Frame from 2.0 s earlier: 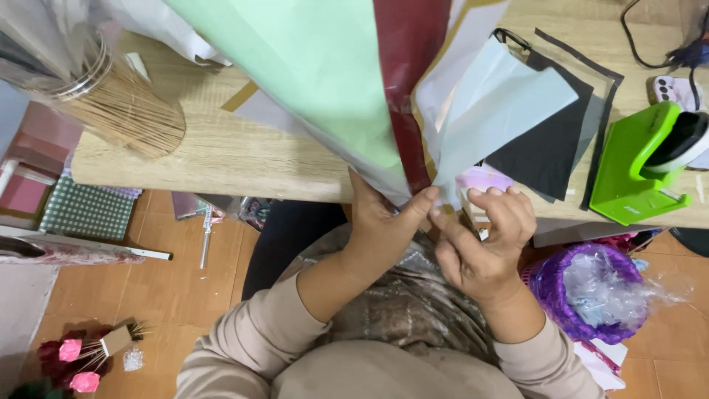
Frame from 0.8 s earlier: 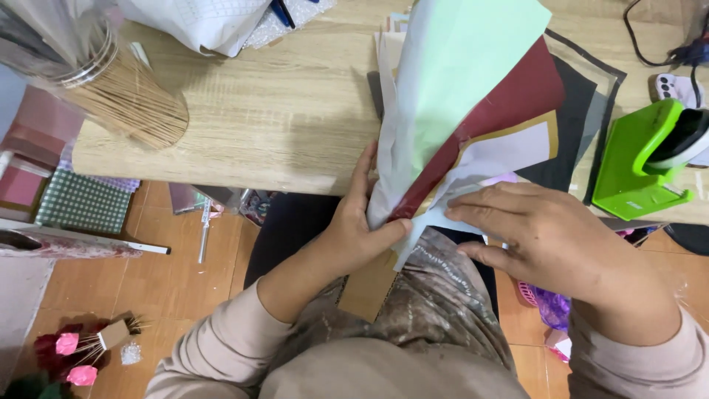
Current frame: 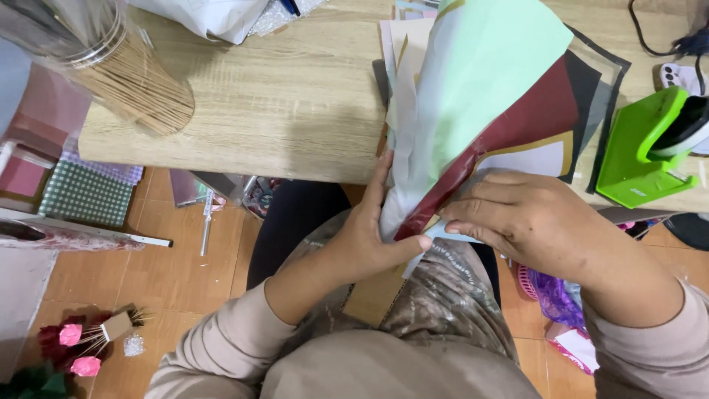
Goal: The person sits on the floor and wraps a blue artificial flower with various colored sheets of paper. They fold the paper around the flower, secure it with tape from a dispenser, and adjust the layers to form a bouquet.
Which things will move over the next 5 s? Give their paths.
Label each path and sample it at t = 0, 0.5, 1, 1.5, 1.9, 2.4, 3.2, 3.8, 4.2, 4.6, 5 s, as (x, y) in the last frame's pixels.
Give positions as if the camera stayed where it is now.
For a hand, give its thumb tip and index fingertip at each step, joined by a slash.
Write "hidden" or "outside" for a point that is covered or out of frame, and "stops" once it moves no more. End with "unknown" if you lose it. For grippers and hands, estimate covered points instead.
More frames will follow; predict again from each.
blue flower bouquet wrapped in colored paper: (460, 127) (466, 140) (462, 134) (469, 132) (473, 133) (472, 142) (466, 143) (457, 118) (468, 111) (494, 96) (492, 100)
left hand: (428, 242)/(385, 148) (432, 241)/(396, 156) (414, 221)/(386, 141) (417, 223)/(393, 140) (414, 230)/(397, 145) (412, 238)/(405, 155) (389, 211)/(405, 175) (369, 193)/(400, 196) (373, 196)/(422, 204) (410, 182)/(393, 130) (420, 182)/(398, 127)
right hand: (449, 233)/(440, 216) (446, 224)/(453, 214) (479, 217)/(479, 201) (484, 224)/(485, 216) (476, 208)/(477, 204) (472, 204)/(489, 189) (533, 163)/(573, 148) (548, 224)/(670, 164) (445, 236)/(502, 176) (451, 191)/(474, 179) (453, 196)/(465, 188)

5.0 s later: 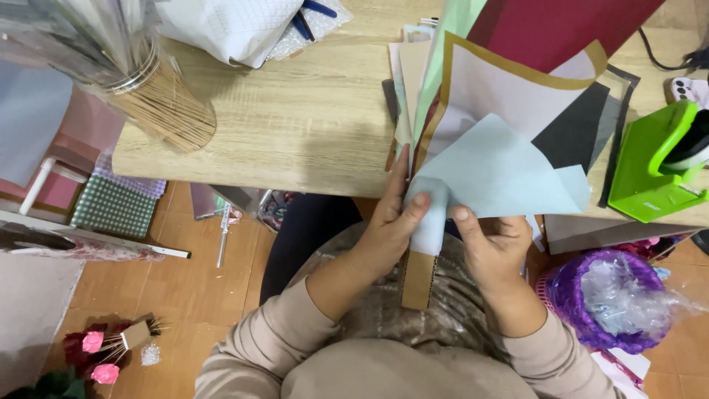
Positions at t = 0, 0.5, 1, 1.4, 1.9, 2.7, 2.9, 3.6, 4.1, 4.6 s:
blue flower bouquet wrapped in colored paper: (493, 116) (505, 124) (513, 135) (503, 139) (505, 144) (510, 147) (510, 147) (489, 138) (457, 124) (418, 115)
left hand: (424, 194)/(404, 142) (435, 211)/(400, 149) (434, 230)/(407, 163) (420, 213)/(405, 165) (415, 217)/(411, 166) (425, 219)/(408, 168) (423, 222)/(408, 172) (407, 209)/(397, 165) (397, 201)/(377, 163) (449, 189)/(430, 161)
right hand: (459, 209)/(471, 201) (478, 192)/(470, 185) (502, 193)/(498, 178) (484, 201)/(490, 182) (489, 222)/(507, 199) (456, 230)/(493, 187) (464, 214)/(478, 198) (478, 214)/(529, 189) (470, 205)/(516, 186) (467, 238)/(506, 202)

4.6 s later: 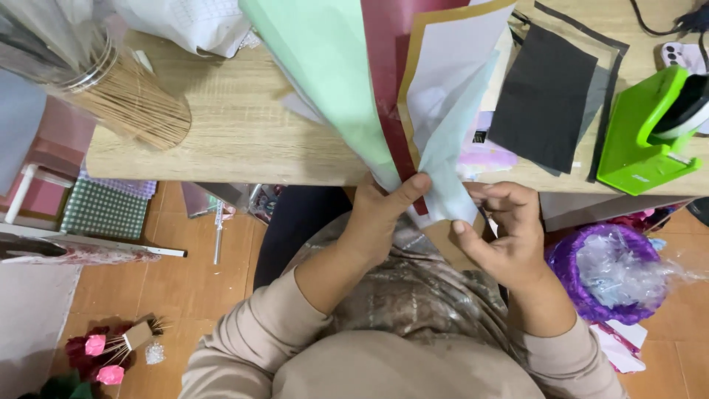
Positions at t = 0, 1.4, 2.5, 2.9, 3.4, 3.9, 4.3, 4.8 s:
blue flower bouquet wrapped in colored paper: (399, 100) (452, 76) (436, 64) (431, 75) (412, 68) (359, 80) (327, 92) (389, 94)
left hand: (433, 176)/(414, 148) (429, 195)/(419, 113) (432, 177)/(414, 142) (430, 184)/(421, 158) (409, 165)/(403, 154) (358, 150)/(365, 136) (317, 188)/(374, 163) (402, 178)/(419, 162)
right hand: (455, 224)/(494, 186) (455, 225)/(469, 170) (422, 188)/(478, 149) (430, 186)/(478, 157) (409, 207)/(460, 157) (497, 181)/(517, 152) (453, 207)/(472, 175) (472, 256)/(493, 177)

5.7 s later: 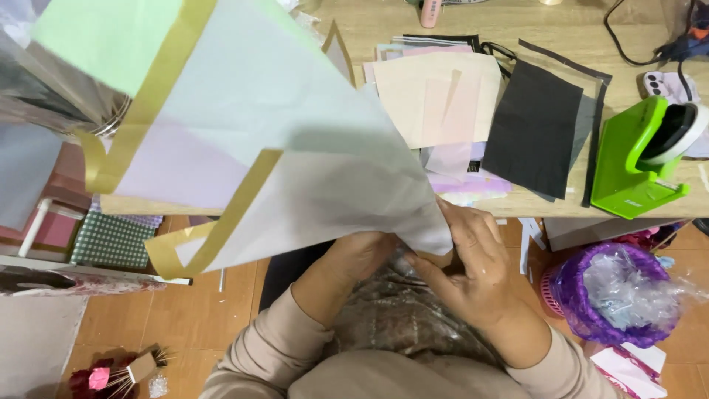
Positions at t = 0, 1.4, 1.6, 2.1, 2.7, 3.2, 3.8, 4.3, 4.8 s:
blue flower bouquet wrapped in colored paper: (282, 144) (329, 81) (344, 85) (341, 99) (320, 98) (302, 130) (293, 161) (318, 116) (324, 94)
left hand: (391, 207)/(401, 187) (443, 195)/(435, 187) (455, 196)/(428, 165) (451, 199)/(425, 151) (434, 203)/(409, 163) (455, 206)/(431, 155) (462, 223)/(464, 177) (446, 195)/(426, 157) (442, 182)/(413, 148)
right hand: (408, 252)/(437, 203) (612, 218)/(672, 192) (693, 182)/(687, 184) (682, 169)/(678, 179) (645, 202)/(639, 215) (601, 203)/(592, 217) (454, 214)/(457, 223) (460, 226)/(481, 216) (439, 227)/(466, 202)

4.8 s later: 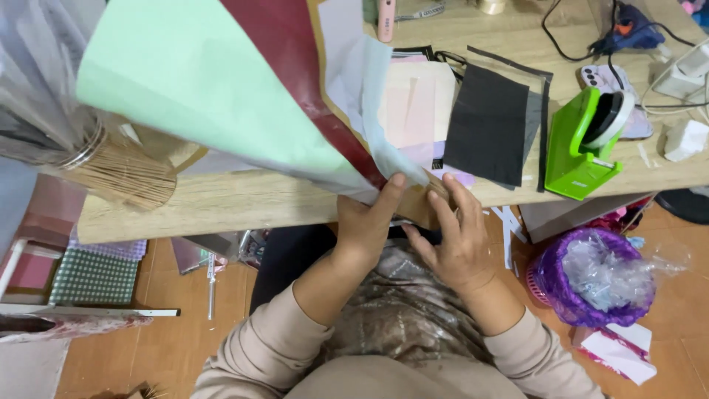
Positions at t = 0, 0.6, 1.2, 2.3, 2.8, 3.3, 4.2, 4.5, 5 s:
blue flower bouquet wrapped in colored paper: (288, 105) (450, 106) (490, 121) (503, 124) (484, 99) (295, 138) (289, 131) (289, 131) (299, 129)
pale pink translucent paper sheet: (418, 122) (418, 122) (418, 122) (418, 122) (418, 122) (418, 122) (418, 122) (407, 127) (453, 106)
left hand: (406, 177)/(378, 149) (426, 224)/(391, 199) (402, 229)/(378, 191) (428, 238)/(435, 186) (411, 253)/(393, 192) (325, 241)/(294, 215) (285, 237)/(274, 212) (278, 236)/(253, 204) (340, 214)/(278, 167)
right hand: (410, 220)/(431, 194) (474, 169)/(507, 119) (510, 157)/(573, 115) (467, 212)/(452, 169) (488, 149)/(446, 129) (464, 145)/(476, 120) (463, 176)/(474, 149) (418, 156)/(443, 120) (432, 154)/(436, 140)

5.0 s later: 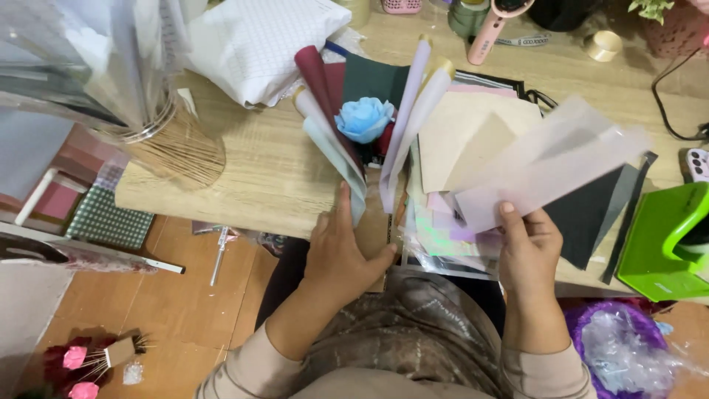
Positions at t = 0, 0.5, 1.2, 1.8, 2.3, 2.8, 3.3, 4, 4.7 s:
blue flower bouquet wrapped in colored paper: (371, 144) (437, 134) (466, 156) (486, 169) (485, 170) (488, 167) (491, 165) (493, 178) (488, 182)
pale pink translucent paper sheet: (548, 164) (533, 187) (548, 215) (567, 225) (555, 223) (555, 232) (569, 241) (563, 258) (568, 248)
left hand: (396, 252)/(341, 183) (433, 276)/(383, 215) (443, 285)/(401, 232) (456, 306)/(419, 241) (459, 311)/(423, 240) (462, 312)/(427, 242) (462, 313)/(423, 246) (455, 313)/(427, 244) (481, 336)/(441, 249)
right hand: (505, 206)/(512, 191) (495, 215)/(501, 200) (463, 264)/(466, 244) (486, 276)/(492, 249) (480, 275)/(494, 250) (476, 286)/(494, 250) (467, 298)/(490, 266) (459, 304)/(526, 260) (463, 314)/(541, 263)

